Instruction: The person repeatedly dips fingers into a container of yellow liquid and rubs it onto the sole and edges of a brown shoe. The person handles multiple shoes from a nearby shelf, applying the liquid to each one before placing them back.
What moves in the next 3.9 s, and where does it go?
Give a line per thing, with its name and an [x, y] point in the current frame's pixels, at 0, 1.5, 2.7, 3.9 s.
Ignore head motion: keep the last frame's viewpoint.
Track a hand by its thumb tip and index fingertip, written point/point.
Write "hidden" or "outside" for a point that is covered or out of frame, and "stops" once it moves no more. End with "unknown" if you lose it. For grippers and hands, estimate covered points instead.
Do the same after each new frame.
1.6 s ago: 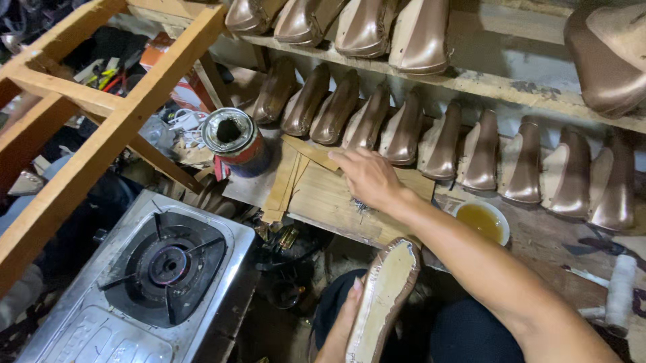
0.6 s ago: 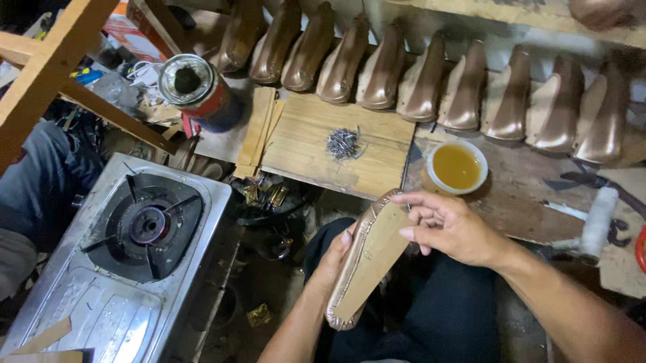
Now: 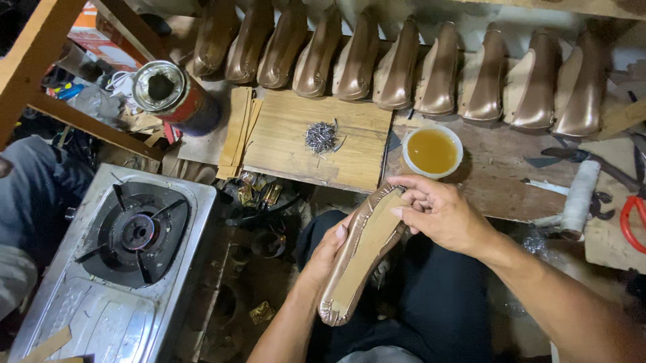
bronze shoe on a last: [363, 252] [365, 253] [345, 254] [348, 255]
tan cardboard sole filler strip: [369, 250] [369, 253] [350, 247] [353, 246]
left hand: [342, 226]/[375, 203] [349, 227]/[372, 204] [318, 225]/[345, 204] [326, 225]/[350, 200]
right hand: [396, 214]/[387, 181] [373, 255]/[388, 211] [423, 188]/[438, 168] [412, 181]/[426, 154]

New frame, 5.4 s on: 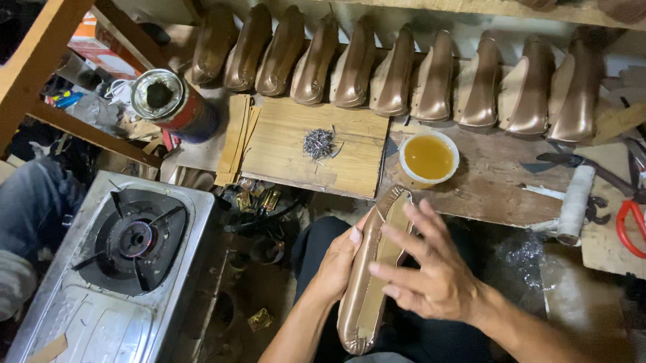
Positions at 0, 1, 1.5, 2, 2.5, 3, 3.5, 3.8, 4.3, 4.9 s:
bronze shoe on a last: [376, 269] [356, 250] [375, 239] [376, 244] [354, 247] [365, 236] [374, 242] [368, 243] [364, 246] [372, 263]
tan cardboard sole filler strip: [384, 267] [361, 245] [385, 234] [386, 236] [360, 238] [372, 232] [383, 237] [377, 235] [379, 238] [385, 255]
left hand: [357, 227]/[380, 208] [329, 229]/[345, 198] [353, 219]/[361, 190] [355, 217]/[366, 195] [329, 215]/[350, 195] [343, 209]/[360, 186] [353, 210]/[376, 197] [346, 211]/[366, 192] [348, 219]/[352, 195] [352, 249]/[359, 214]
right hand: [387, 285]/[373, 263] [413, 236]/[415, 247] [381, 314]/[363, 293] [376, 321]/[360, 296] [417, 191]/[426, 166] [372, 320]/[353, 292] [376, 314]/[355, 301] [380, 319]/[362, 303] [378, 334]/[363, 315] [378, 311]/[361, 292]

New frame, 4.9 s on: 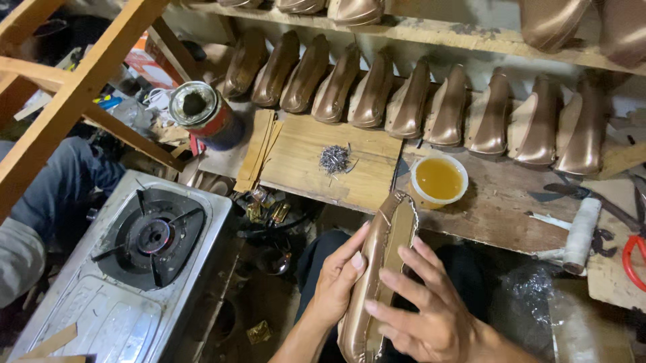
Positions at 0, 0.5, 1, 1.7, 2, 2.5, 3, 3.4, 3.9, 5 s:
bronze shoe on a last: [380, 274] [339, 277] [363, 283] [375, 297] [374, 293] [373, 293] [358, 271] [341, 265] [358, 253] [380, 246]
tan cardboard sole filler strip: [393, 267] [345, 271] [370, 284] [391, 298] [391, 295] [387, 297] [364, 269] [343, 265] [366, 252] [392, 239]
left hand: [361, 258]/[369, 227] [308, 251]/[334, 236] [333, 254]/[366, 224] [360, 284]/[380, 236] [360, 280]/[380, 237] [362, 282]/[377, 238] [325, 258]/[343, 214] [285, 242]/[339, 231] [327, 245]/[350, 219] [355, 236]/[370, 213]
right hand: [384, 318]/[369, 297] [417, 205]/[430, 180] [411, 253]/[404, 238] [407, 257]/[397, 237] [401, 261]/[392, 240] [398, 269]/[386, 248] [414, 264]/[397, 235] [432, 231]/[416, 204] [437, 200]/[447, 181] [380, 303]/[364, 276]

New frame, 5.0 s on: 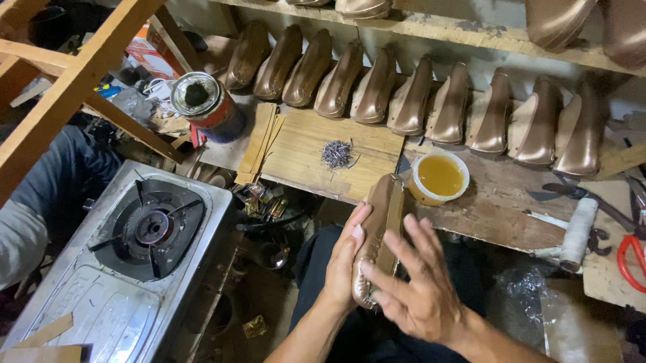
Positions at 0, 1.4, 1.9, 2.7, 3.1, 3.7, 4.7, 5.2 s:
bronze shoe on a last: [381, 240] [372, 244] [376, 244] [376, 247] [365, 240] [365, 244] [340, 270] [368, 278]
tan cardboard sole filler strip: [393, 234] [380, 242] [387, 239] [392, 239] [372, 236] [372, 239] [350, 271] [377, 282]
left hand: [357, 230]/[371, 208] [343, 224]/[367, 211] [348, 231]/[367, 209] [354, 246]/[366, 212] [329, 227]/[354, 206] [328, 233]/[355, 210] [317, 259]/[334, 226] [344, 266]/[363, 235]
right hand: [381, 295]/[366, 269] [373, 318]/[362, 299] [370, 328]/[356, 306] [385, 298]/[371, 270] [372, 339]/[358, 310] [381, 317]/[365, 294] [433, 205]/[441, 204] [399, 253]/[385, 223]

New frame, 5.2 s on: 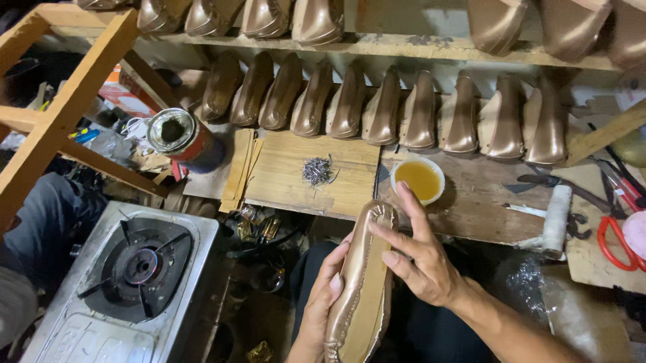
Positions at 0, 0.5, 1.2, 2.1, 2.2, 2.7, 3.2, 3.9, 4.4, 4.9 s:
bronze shoe on a last: [361, 284] [363, 267] [352, 272] [364, 289] [364, 289] [362, 288] [358, 287] [335, 291] [332, 291] [344, 281]
tan cardboard sole filler strip: [370, 287] [376, 260] [367, 266] [379, 300] [379, 301] [380, 304] [371, 294] [340, 294] [336, 294] [350, 282]
left hand: [336, 275]/[352, 242] [341, 261]/[345, 228] [334, 270]/[335, 235] [338, 299]/[358, 260] [340, 300]/[358, 263] [341, 305]/[354, 265] [328, 302]/[342, 262] [305, 286]/[332, 255] [302, 288]/[329, 254] [314, 267]/[332, 240]
right hand: [387, 256]/[370, 228] [373, 308]/[360, 286] [361, 326]/[348, 309] [391, 258]/[382, 242] [392, 256]/[384, 237] [394, 255]/[386, 237] [390, 254]/[384, 230] [391, 250]/[386, 232] [415, 203]/[418, 199] [378, 301]/[364, 276]

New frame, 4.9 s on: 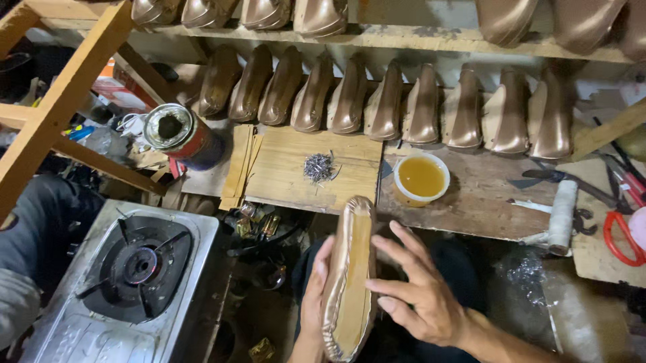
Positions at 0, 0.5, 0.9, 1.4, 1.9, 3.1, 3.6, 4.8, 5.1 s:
bronze shoe on a last: [349, 278] [334, 271] [362, 295] [363, 257] [358, 272] [341, 280] [353, 280] [351, 260] [375, 269]
tan cardboard sole filler strip: [355, 279] [341, 268] [368, 290] [373, 250] [363, 267] [344, 276] [357, 281] [356, 253] [381, 269]
left hand: [319, 264]/[336, 237] [270, 266]/[325, 249] [319, 309]/[354, 270] [340, 266]/[350, 234] [327, 279]/[349, 246] [302, 296]/[331, 256] [313, 301]/[348, 260] [323, 270]/[341, 238] [334, 284]/[359, 255]
right hand: [384, 299]/[369, 274] [408, 284]/[401, 220] [410, 203]/[421, 176] [381, 327]/[367, 299] [406, 212]/[411, 194] [410, 199]/[422, 175] [417, 238]/[385, 232] [362, 343]/[352, 318] [432, 222]/[412, 202]

